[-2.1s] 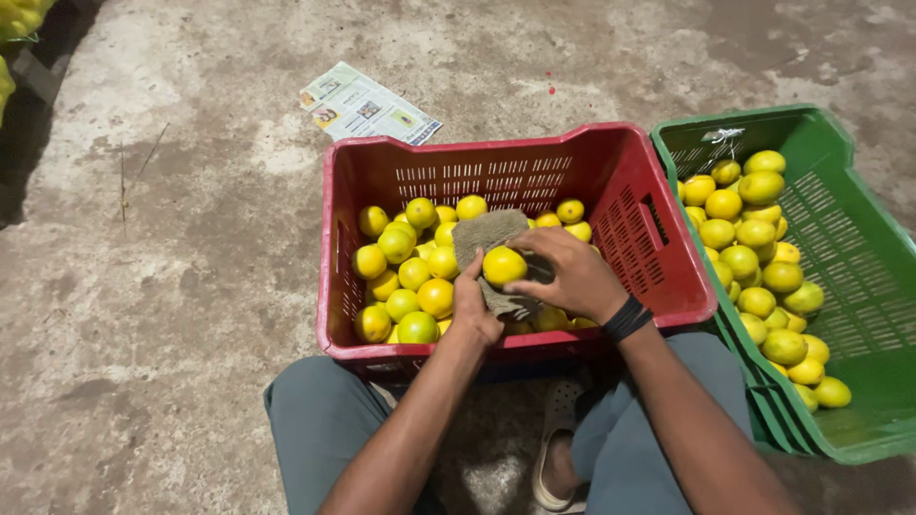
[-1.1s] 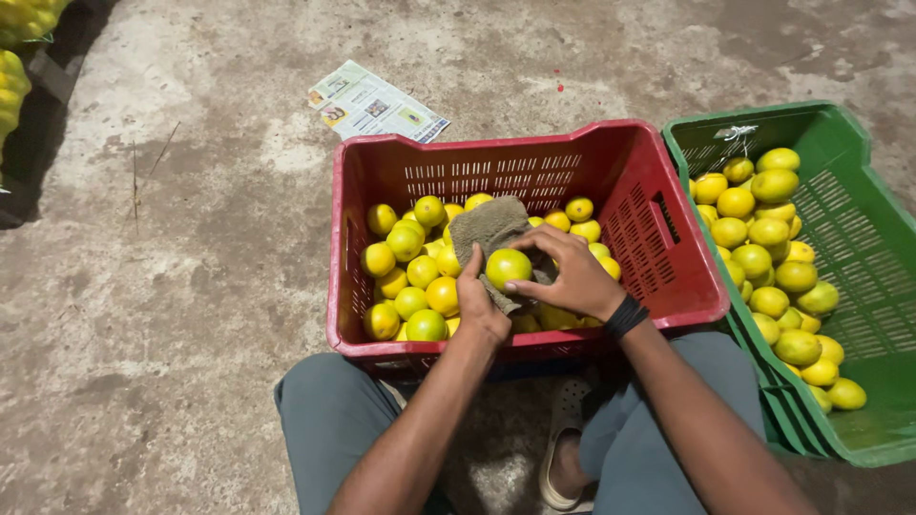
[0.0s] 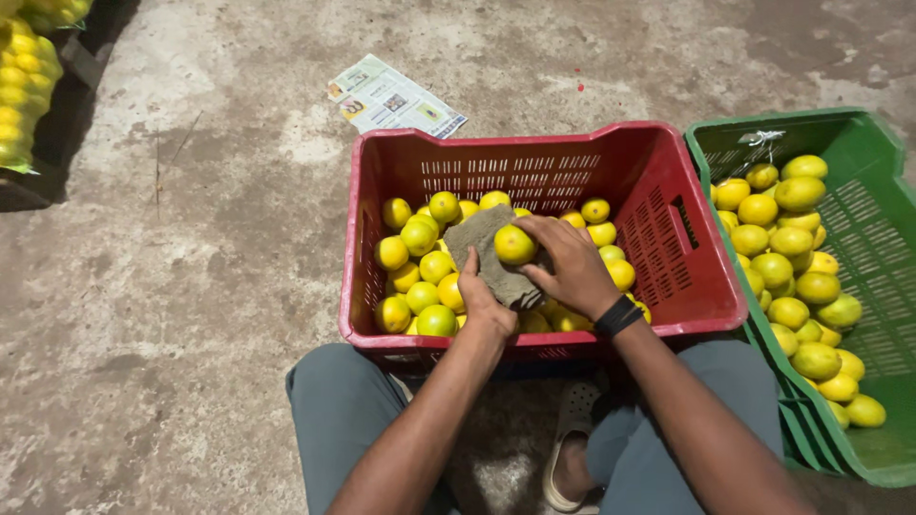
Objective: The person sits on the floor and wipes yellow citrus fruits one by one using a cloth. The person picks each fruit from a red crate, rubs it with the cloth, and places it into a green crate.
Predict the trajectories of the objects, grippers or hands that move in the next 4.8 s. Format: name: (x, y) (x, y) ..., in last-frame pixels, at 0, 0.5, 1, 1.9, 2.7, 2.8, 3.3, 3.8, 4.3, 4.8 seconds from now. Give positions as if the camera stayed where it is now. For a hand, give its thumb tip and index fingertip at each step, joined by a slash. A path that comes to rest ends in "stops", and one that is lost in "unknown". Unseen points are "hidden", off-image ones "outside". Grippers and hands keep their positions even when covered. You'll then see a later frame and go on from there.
grey-brown cloth: (491, 255) (488, 244) (497, 263) (510, 263) (505, 244) (494, 247) stops
yellow-green citrus fruit: (515, 245) (506, 252) (510, 242) (525, 237) (524, 269) (518, 267) (511, 268) (511, 264) (521, 271) (510, 267)
left hand: (470, 248)/(503, 236) (472, 247)/(502, 232) (482, 250)/(511, 237) (490, 245)/(523, 235) (488, 248)/(522, 241) (481, 252)/(514, 243) (482, 255)/(516, 246) (486, 255)/(519, 250) stops
right hand: (523, 275)/(516, 222) (512, 281)/(507, 230) (516, 276)/(498, 231) (529, 267)/(523, 216) (517, 288)/(506, 242) (513, 286)/(505, 241) (517, 290)/(503, 245) (506, 282)/(514, 243) (515, 290)/(511, 251) (514, 286)/(506, 245)

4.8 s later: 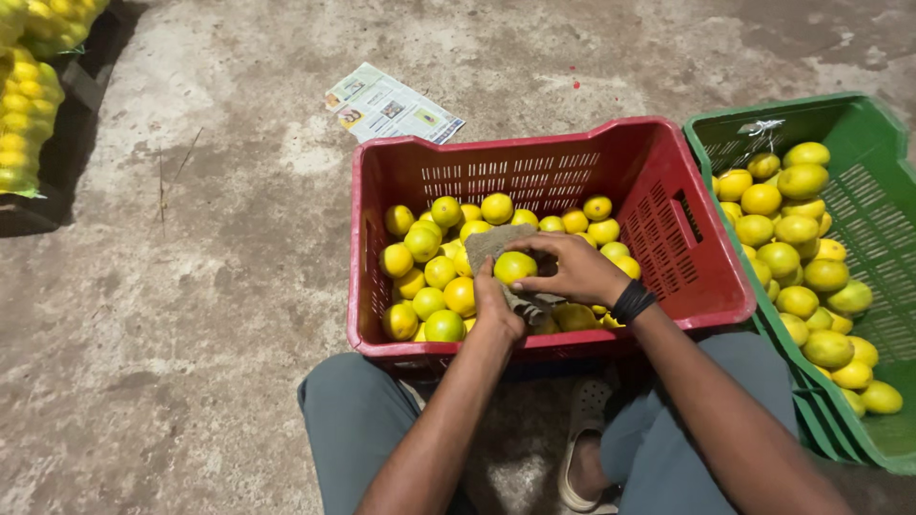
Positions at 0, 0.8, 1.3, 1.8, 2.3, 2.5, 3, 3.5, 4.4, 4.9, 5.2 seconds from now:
yellow-green citrus fruit: (515, 269) (510, 256) (523, 252) (519, 259) (524, 266) (526, 253) (528, 257) (530, 271) (637, 183) (844, 238) (844, 238)
left hand: (490, 255)/(526, 251) (486, 250)/(523, 241) (495, 243)/(529, 236) (491, 246)/(528, 240) (491, 246)/(528, 243) (490, 244)/(528, 239) (488, 244)/(526, 238) (489, 244)/(524, 237) (475, 247)/(505, 232) (468, 256)/(496, 242) (476, 261)/(504, 248)
right hand: (520, 288)/(510, 247) (510, 279)/(514, 227) (513, 272)/(519, 223) (517, 272)/(510, 232) (521, 281)/(516, 243) (525, 274)/(523, 230) (533, 280)/(526, 230) (530, 292)/(520, 249) (628, 211)/(656, 168) (592, 224)/(590, 196) (564, 278)/(545, 243)

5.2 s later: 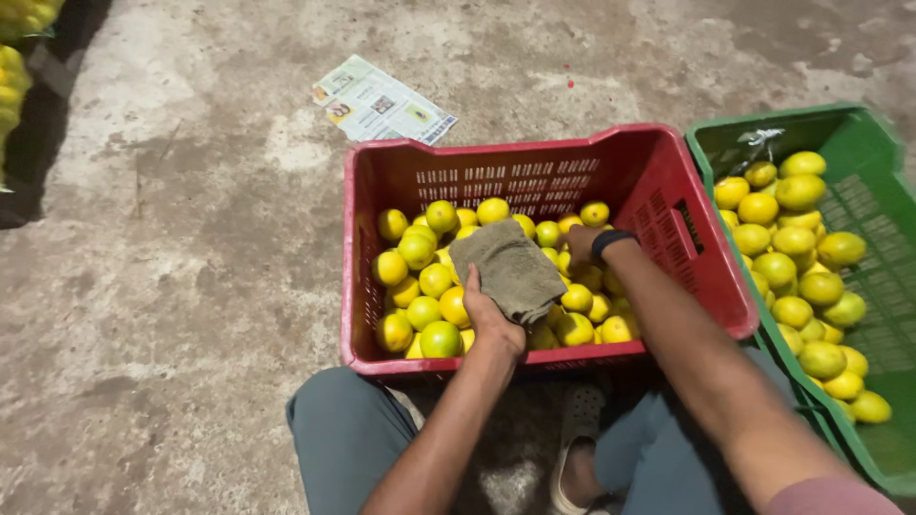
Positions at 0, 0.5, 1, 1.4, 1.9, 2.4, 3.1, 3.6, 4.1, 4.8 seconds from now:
grey-brown cloth: (510, 270) (512, 266) (503, 252) (512, 264) (517, 269) (522, 262) (519, 273) (509, 261) (509, 255) (505, 252)
oval yellow citrus fruit: hidden (563, 232) (517, 272) (532, 260) (532, 242) (534, 272) (526, 259) (534, 280) (525, 276) (518, 272)
left hand: (470, 265)/(498, 252) (462, 259)/(500, 241) (477, 256)/(516, 242) (488, 253)/(527, 243) (489, 254)/(526, 245) (494, 252)/(531, 246) (493, 251)/(529, 245) (486, 253)/(529, 247) (484, 253)/(522, 247) (482, 253)/(520, 246)
right hand: (559, 283)/(540, 247) (576, 249)/(558, 209) (526, 297)/(522, 251) (527, 294)/(524, 241) (530, 269)/(535, 227) (549, 276)/(539, 241) (534, 261)/(527, 234) (536, 304)/(537, 254) (523, 295)/(517, 249) (519, 294)/(514, 248)

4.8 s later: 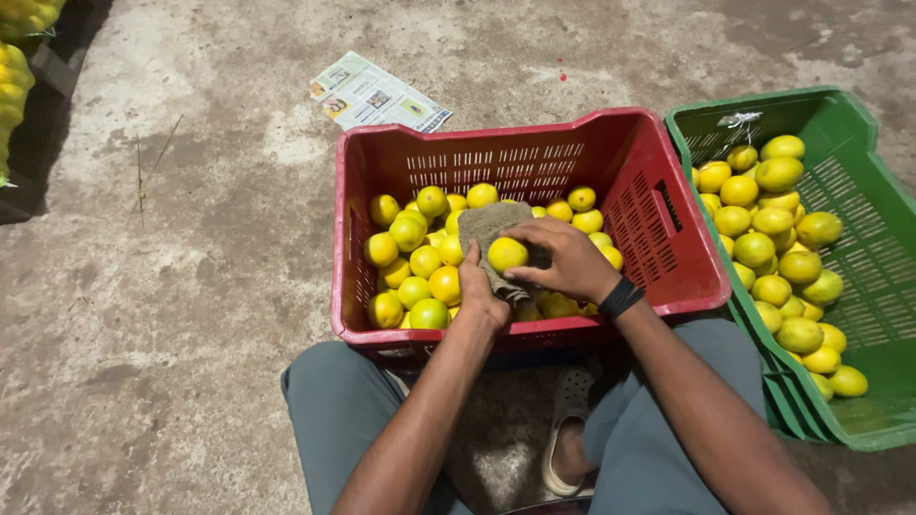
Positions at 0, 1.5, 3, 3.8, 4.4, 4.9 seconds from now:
oval yellow citrus fruit: (507, 255) (510, 236) (513, 243) (508, 256) stops

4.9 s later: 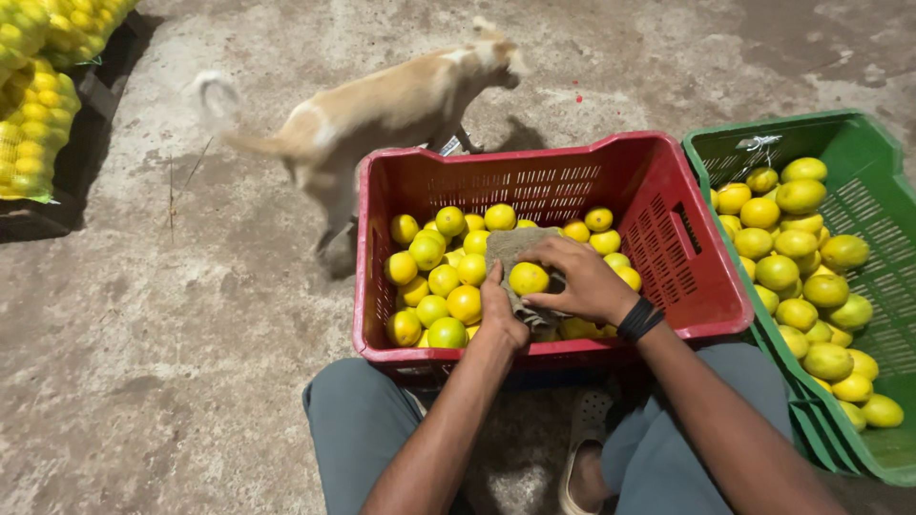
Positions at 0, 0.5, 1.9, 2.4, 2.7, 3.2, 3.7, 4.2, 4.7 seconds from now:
oval yellow citrus fruit: (528, 279) (528, 272) (535, 289) (528, 281) (595, 223) (845, 220) stops
left hand: (497, 260)/(532, 255) (497, 260)/(534, 255) (499, 265)/(533, 260) (493, 262)/(528, 255) (495, 261)/(530, 257) (480, 261)/(514, 252) (485, 260)/(513, 254) (486, 257)/(515, 252) (489, 258)/(524, 250)
right hand: (526, 299)/(519, 257) (524, 297)/(523, 249) (529, 310)/(525, 271) (525, 300)/(523, 260) (592, 251)/(596, 211) (602, 236)/(613, 196) (563, 315)/(573, 297) (594, 331)/(570, 301) (548, 268)/(544, 236)

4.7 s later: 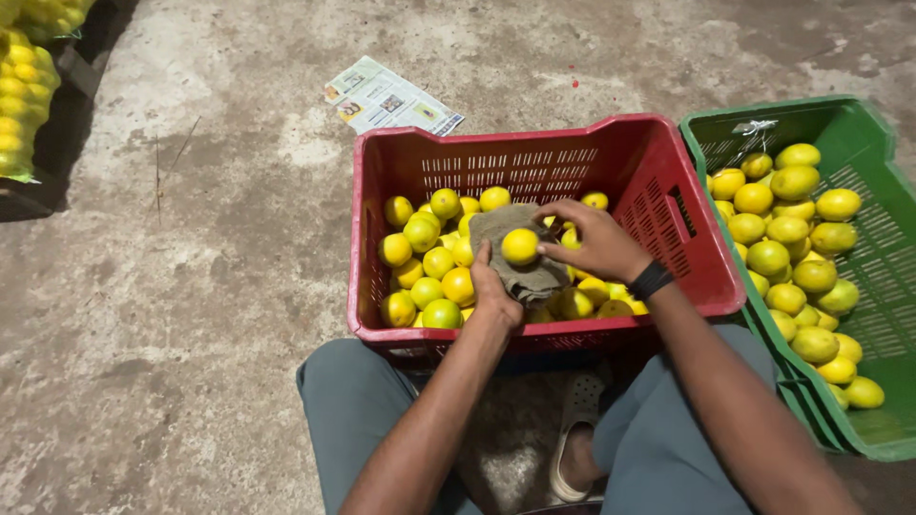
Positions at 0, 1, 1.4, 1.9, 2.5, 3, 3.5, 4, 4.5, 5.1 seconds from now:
grey-brown cloth: (515, 253) (506, 244) (504, 258) (500, 256) (518, 264) (508, 262) (504, 264) (501, 266) (503, 256) (513, 256)
small yellow citrus fruit: (520, 246) (519, 266) (509, 250) (503, 243) (519, 241) (511, 246) (508, 246) (503, 245) (523, 263) (753, 216)
right hand: (543, 251)/(539, 220) (525, 291)/(505, 248) (520, 277)/(510, 232) (514, 277)/(507, 228) (529, 251)/(528, 220) (521, 269)/(514, 228) (516, 271)/(514, 233) (509, 273)/(505, 230) (528, 292)/(515, 249) (655, 171)/(689, 122)

